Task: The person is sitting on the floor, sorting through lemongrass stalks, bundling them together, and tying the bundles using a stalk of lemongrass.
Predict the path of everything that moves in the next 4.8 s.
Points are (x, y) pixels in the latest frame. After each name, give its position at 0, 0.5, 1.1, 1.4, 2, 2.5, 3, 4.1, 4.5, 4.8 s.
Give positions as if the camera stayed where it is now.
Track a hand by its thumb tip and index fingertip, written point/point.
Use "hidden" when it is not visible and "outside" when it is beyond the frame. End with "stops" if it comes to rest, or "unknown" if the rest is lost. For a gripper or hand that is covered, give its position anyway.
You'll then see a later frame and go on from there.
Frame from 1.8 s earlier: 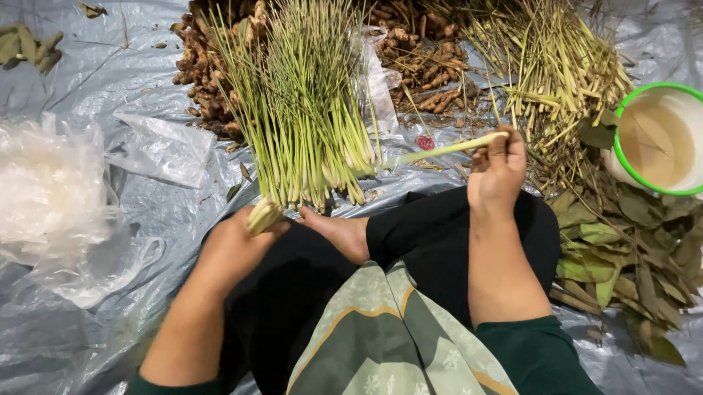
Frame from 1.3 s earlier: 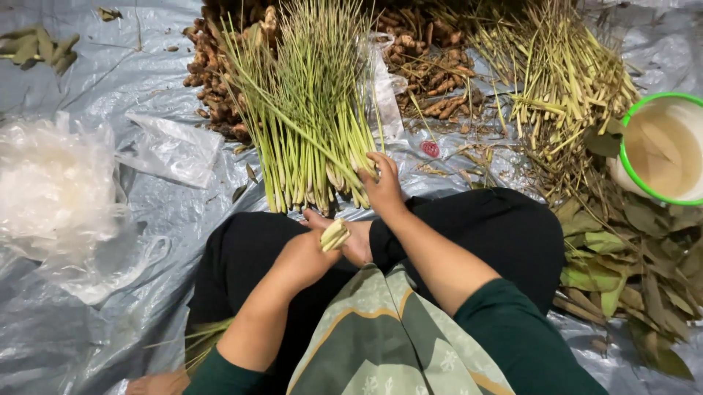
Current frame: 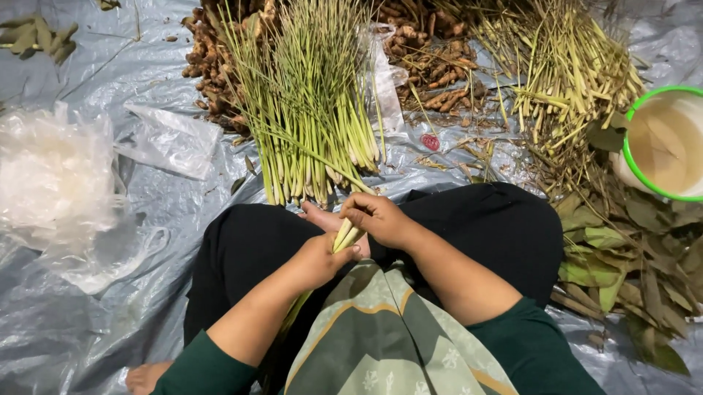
small bundle of lemongrass: (335, 250) (342, 253) (334, 251) (338, 249) (331, 296) (333, 285) (309, 267) (279, 262) (284, 259) (314, 238)
red rubber band: hidden hidden hidden hidden hidden hidden hidden (430, 147) (427, 146) (353, 223)
left hand: (359, 254)/(346, 256) (358, 262)/(345, 265) (356, 254)/(344, 264) (365, 257)/(352, 259) (363, 258)/(355, 268) (361, 261)/(355, 271) (337, 269)/(321, 272) (313, 245)/(299, 252) (316, 253)/(316, 251) (347, 248)/(336, 238)
right hand: (347, 211)/(344, 217) (357, 229)/(350, 224) (361, 219)/(346, 216) (353, 222)/(353, 226) (351, 230)/(357, 238) (352, 232)/(356, 241) (391, 174)/(383, 160) (437, 149)/(441, 150) (425, 148)/(423, 147) (354, 233)/(352, 224)

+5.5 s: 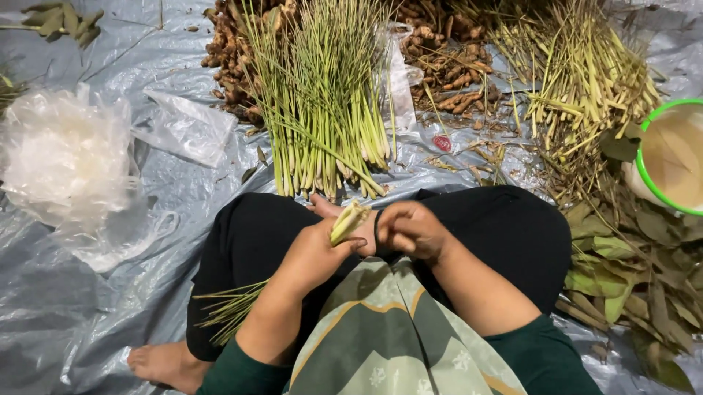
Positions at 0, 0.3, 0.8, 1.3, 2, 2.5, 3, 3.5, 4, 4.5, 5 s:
small bundle of lemongrass: (324, 241) (325, 250) (324, 249) (336, 225) (320, 206) (333, 217) (294, 247) (293, 246) (277, 228) (275, 149) (311, 154)
red rubber band: (379, 230) (374, 224) (377, 218) (358, 215) (351, 226) (360, 218) (375, 210) hidden hidden hidden hidden
left hand: (358, 246)/(349, 233) (359, 253)/(348, 244) (361, 246)/(349, 239) (369, 250)/(349, 198) (339, 204)/(328, 220) (351, 219)/(335, 212) (352, 219)/(334, 203) (351, 218)/(338, 214) (350, 249)/(357, 207) (327, 157)/(322, 173) (333, 156)/(351, 174)
right hand: (394, 224)/(383, 222) (378, 247)/(365, 197) (396, 217)/(365, 189) (353, 227)/(371, 193) (359, 235)/(364, 234) (407, 188)/(372, 186) (397, 208)/(374, 177) (374, 207)/(370, 189) (367, 249)/(368, 246) (346, 234)/(348, 215) (355, 220)/(352, 223)

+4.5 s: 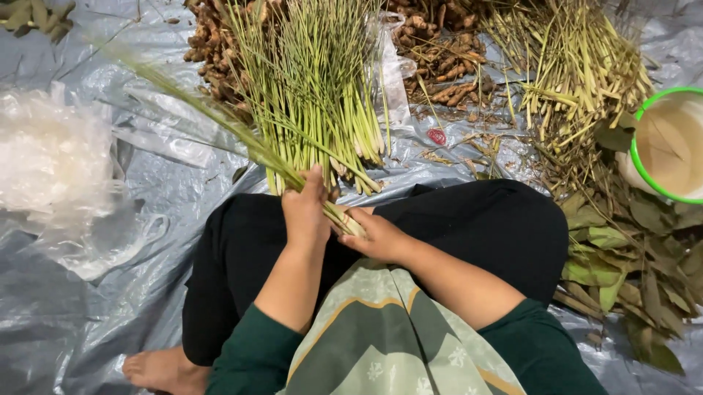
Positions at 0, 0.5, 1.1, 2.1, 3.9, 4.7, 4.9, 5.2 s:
small bundle of lemongrass: (264, 157) (300, 160) (283, 173) (281, 172) hidden hidden hidden hidden
left hand: (317, 164)/(312, 180) (323, 162)/(342, 180) (300, 166)/(303, 199) (306, 171)/(313, 187) (356, 187)/(362, 187) (315, 160)/(314, 156) (334, 155)/(327, 161) (326, 147)/(324, 152)
right hand: (339, 240)/(340, 220) (347, 225)/(344, 228) (341, 237)/(342, 244) (353, 232)/(346, 219) (426, 92)/(425, 63) (399, 154)/(401, 142) (393, 143)/(402, 137) (386, 148)/(392, 140)

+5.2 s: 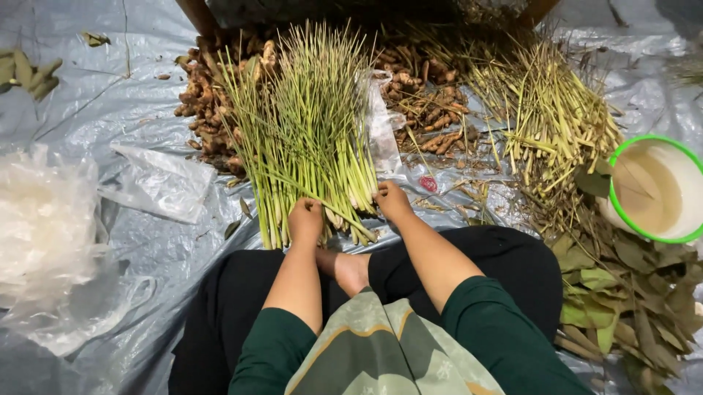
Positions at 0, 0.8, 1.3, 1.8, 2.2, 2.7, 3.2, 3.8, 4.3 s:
small bundle of lemongrass: hidden (312, 179) (316, 179) (353, 166) (322, 251) (316, 287) (309, 249) (301, 298) (335, 329)
left hand: (317, 203)/(315, 207) (326, 197)/(315, 194) (331, 198)/(321, 193) (327, 213)/(317, 179) (406, 268)/(424, 255) (345, 296)/(332, 288) (352, 246)/(345, 244) (346, 293)/(338, 287) (375, 295)/(366, 292)
right hand: (374, 197)/(379, 189) (372, 207)/(376, 204) (354, 233)/(363, 227) (370, 234)/(371, 233) (408, 296)/(415, 279) (444, 245)/(398, 215) (318, 321)/(306, 266) (399, 243)/(377, 217) (374, 280)/(384, 273)

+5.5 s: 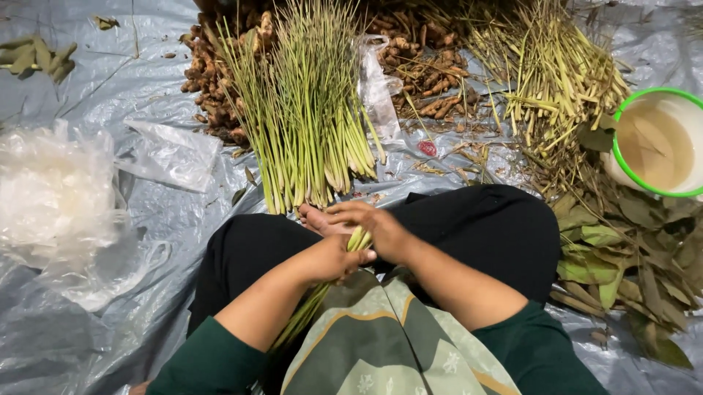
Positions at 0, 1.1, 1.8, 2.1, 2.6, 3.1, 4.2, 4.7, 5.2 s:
small bundle of lemongrass: (324, 285) (348, 253) (285, 273) (283, 275) (288, 270) (311, 238) (312, 253) (328, 222) (300, 208)
red rubber band: hidden hidden (421, 159) (420, 158) (420, 151) (364, 211) (371, 212) (350, 220) (336, 235)
left hand: (370, 257)/(358, 263) (353, 264)/(354, 269) (327, 260)/(310, 265) (327, 254)/(311, 262) (331, 252)/(322, 251) (344, 236)/(334, 226) (352, 244)/(346, 232) (351, 243)/(332, 210) (325, 213)/(315, 214)
right hand: (366, 204)/(333, 213) (374, 197)/(370, 200) (429, 154)/(429, 154) (430, 154)/(430, 154) (417, 159)/(418, 152) (368, 215)/(366, 199) (378, 214)/(361, 187) (352, 237)/(354, 209) (368, 240)/(358, 230)

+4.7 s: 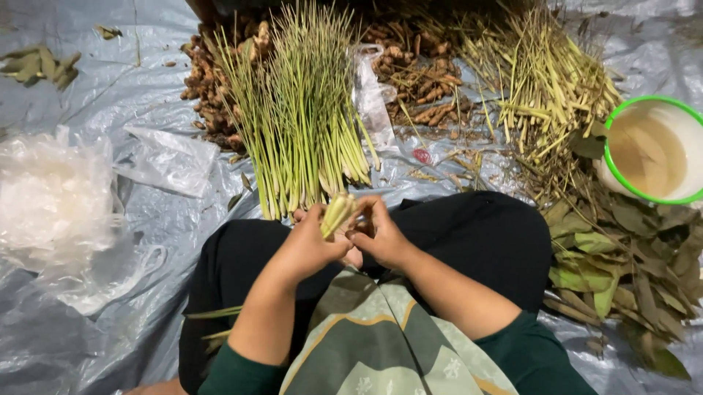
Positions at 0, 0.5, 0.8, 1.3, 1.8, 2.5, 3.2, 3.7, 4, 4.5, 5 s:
small bundle of lemongrass: (327, 225) (299, 210) (317, 221) (280, 268) (258, 216) (296, 174) (264, 189) (284, 169) (329, 19) outside outside
red rubber band: (349, 223) (335, 237) (348, 219) hidden hidden hidden hidden hidden hidden hidden hidden
left hand: (350, 245)/(331, 213) (324, 215)/(314, 216) (345, 226)/(330, 221) (340, 244)/(332, 234) (335, 236)/(344, 214) (317, 181)/(327, 214) (287, 195)/(296, 206) (286, 170)/(299, 171) (311, 167)/(314, 160) (337, 180)/(341, 174) (330, 171)/(340, 170)
right hand: (350, 240)/(353, 212) (367, 243)/(357, 233) (400, 193)/(373, 192) (360, 238)/(353, 208) (362, 245)/(348, 234) (353, 218)/(346, 232) (337, 255)/(336, 241) (351, 247)/(343, 224) (371, 135)/(366, 127) outside outside

